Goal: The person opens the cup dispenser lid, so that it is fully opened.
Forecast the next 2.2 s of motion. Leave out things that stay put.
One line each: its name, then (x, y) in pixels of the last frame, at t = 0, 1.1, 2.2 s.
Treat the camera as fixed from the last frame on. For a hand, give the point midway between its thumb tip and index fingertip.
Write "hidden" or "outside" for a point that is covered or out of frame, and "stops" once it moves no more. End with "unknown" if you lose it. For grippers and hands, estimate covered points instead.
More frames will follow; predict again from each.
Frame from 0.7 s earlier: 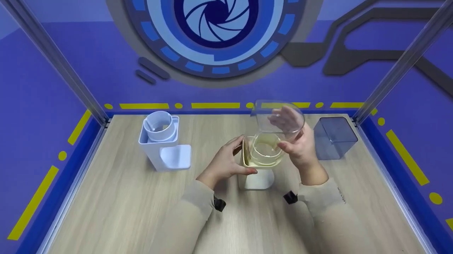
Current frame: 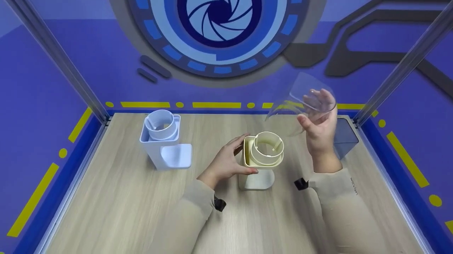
clear plastic dispenser lid: (301, 106) (283, 121) (275, 129)
right hand: (310, 106) (287, 125) (283, 134)

